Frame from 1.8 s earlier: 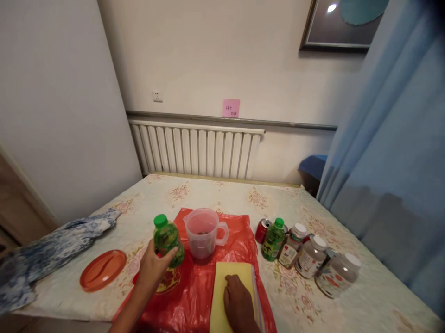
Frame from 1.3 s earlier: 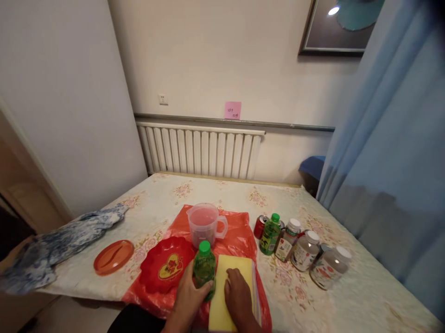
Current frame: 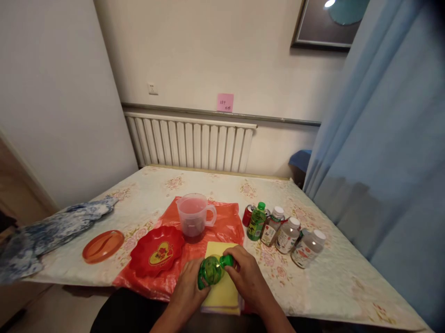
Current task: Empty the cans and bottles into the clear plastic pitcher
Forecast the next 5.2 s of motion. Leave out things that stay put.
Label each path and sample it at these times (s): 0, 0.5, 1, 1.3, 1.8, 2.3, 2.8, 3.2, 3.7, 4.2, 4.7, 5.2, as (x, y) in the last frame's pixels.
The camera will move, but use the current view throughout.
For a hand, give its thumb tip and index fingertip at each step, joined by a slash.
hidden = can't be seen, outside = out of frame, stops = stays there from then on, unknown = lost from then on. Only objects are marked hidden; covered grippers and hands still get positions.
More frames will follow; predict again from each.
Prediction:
green plastic tea bottle: (211, 271) (200, 260) (189, 256) (189, 257) (191, 260) (191, 261) (192, 259) stops
green bottle cap: (228, 261) (254, 256) (255, 265) (255, 269) stops
clear plastic pitcher: (193, 215) (193, 215) (193, 215) (193, 215) (193, 215) (192, 213) (208, 206) (225, 227) (229, 240) (228, 249) stops
left hand: (204, 284)/(209, 261) (199, 273)/(195, 252) (195, 263)/(186, 249) (194, 266)/(184, 251) (193, 269)/(186, 252) (193, 272)/(186, 252) (194, 271)/(185, 251) stops
right hand: (229, 267)/(223, 258) (253, 262)/(251, 253) (256, 269)/(254, 263) (250, 251)/(249, 247) (211, 210)/(212, 212) (209, 204)/(211, 211) (224, 193)/(229, 201) (239, 203)/(247, 214) (253, 224)/(255, 234) (251, 236)/(253, 249) (251, 238)/(253, 251) (252, 237)/(253, 253)

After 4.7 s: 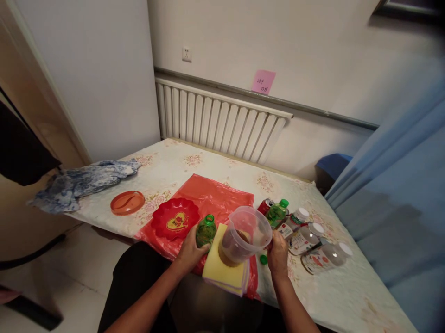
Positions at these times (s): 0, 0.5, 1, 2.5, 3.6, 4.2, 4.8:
clear plastic pitcher: (243, 237) (243, 237) (253, 224) (241, 228) (238, 229) (241, 220) (241, 224)
right hand: (271, 231)/(271, 245) (273, 232)/(271, 246) (285, 223)/(281, 236) (270, 227)/(268, 240) (267, 226)/(265, 240) (270, 203)/(271, 219) (257, 197)/(270, 211)

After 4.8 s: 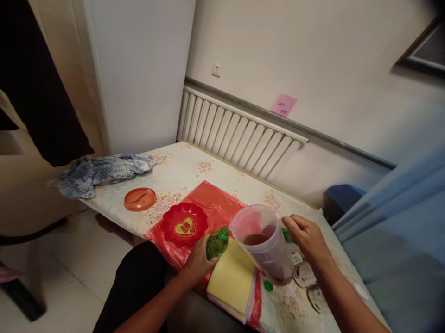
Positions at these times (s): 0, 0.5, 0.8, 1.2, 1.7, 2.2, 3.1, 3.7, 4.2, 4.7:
right hand: (282, 219)/(294, 235) (274, 215)/(289, 229) (271, 212)/(287, 226) (269, 210)/(286, 223) (267, 209)/(286, 220) (264, 207)/(284, 218) (262, 206)/(282, 217) stops

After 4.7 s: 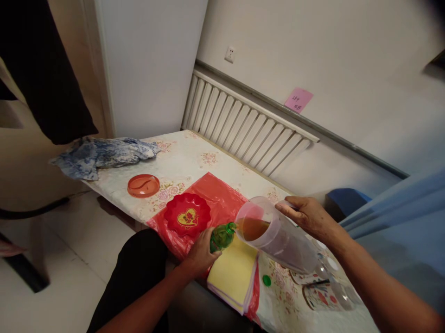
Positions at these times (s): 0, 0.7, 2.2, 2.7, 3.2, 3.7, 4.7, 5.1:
green bottle cap: (266, 280) (266, 280) (266, 280) (266, 280) hidden hidden (271, 273) (253, 234)
clear plastic pitcher: (277, 235) (277, 234) (256, 245) (257, 221) (244, 210) (234, 201) stops
right hand: (275, 204)/(295, 216) (275, 204)/(294, 216) (288, 251)/(281, 264) (285, 223)/(282, 233) unknown

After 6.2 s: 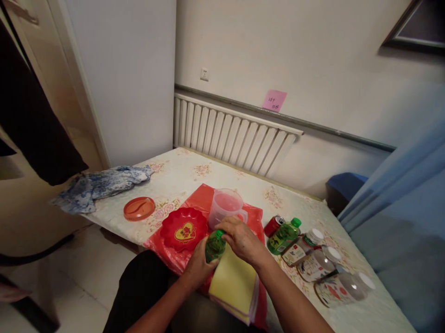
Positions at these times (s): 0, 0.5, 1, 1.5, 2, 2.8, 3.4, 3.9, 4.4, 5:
green plastic tea bottle: (215, 248) (215, 249) (214, 245) (231, 251) (264, 280) (315, 286) (312, 272) (313, 275) stops
green bottle cap: (220, 233) (221, 234) (220, 228) (243, 230) (283, 263) (343, 276) (335, 259) (335, 264) stops
left hand: (216, 259)/(212, 238) (216, 258)/(213, 238) (216, 257)/(214, 236) (239, 263)/(231, 238) (278, 299)/(274, 267) (249, 266)/(247, 268) (247, 267)/(248, 269) (243, 269)/(247, 269) (234, 271)/(237, 258) (181, 205)/(182, 206)
right hand: (223, 235)/(214, 230) (221, 235)/(213, 232) (222, 237)/(224, 218) (236, 267)/(238, 242) (266, 297)/(269, 271) (318, 288)/(325, 281) (311, 270)/(318, 268) (316, 280)/(324, 276) (282, 271)/(281, 265) (251, 229)/(251, 226)

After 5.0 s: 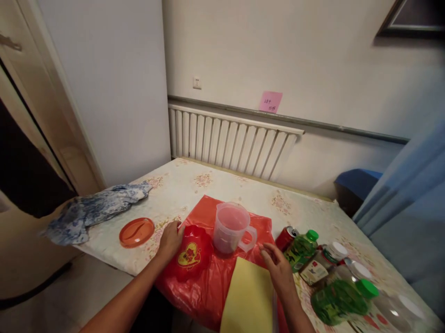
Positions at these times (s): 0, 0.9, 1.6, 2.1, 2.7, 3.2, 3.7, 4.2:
clear plastic pitcher: (230, 228) (242, 214) (236, 215) (229, 217) (219, 218) stops
left hand: (182, 226)/(182, 226) (195, 216)/(192, 214) (194, 215)/(189, 219) (185, 232)/(183, 231) (181, 231)/(180, 229) (181, 231)/(179, 229) (187, 237)/(189, 234) (219, 289)/(222, 293)
right hand: (262, 250)/(261, 245) (261, 217)/(260, 225) (254, 217)/(255, 226) unknown

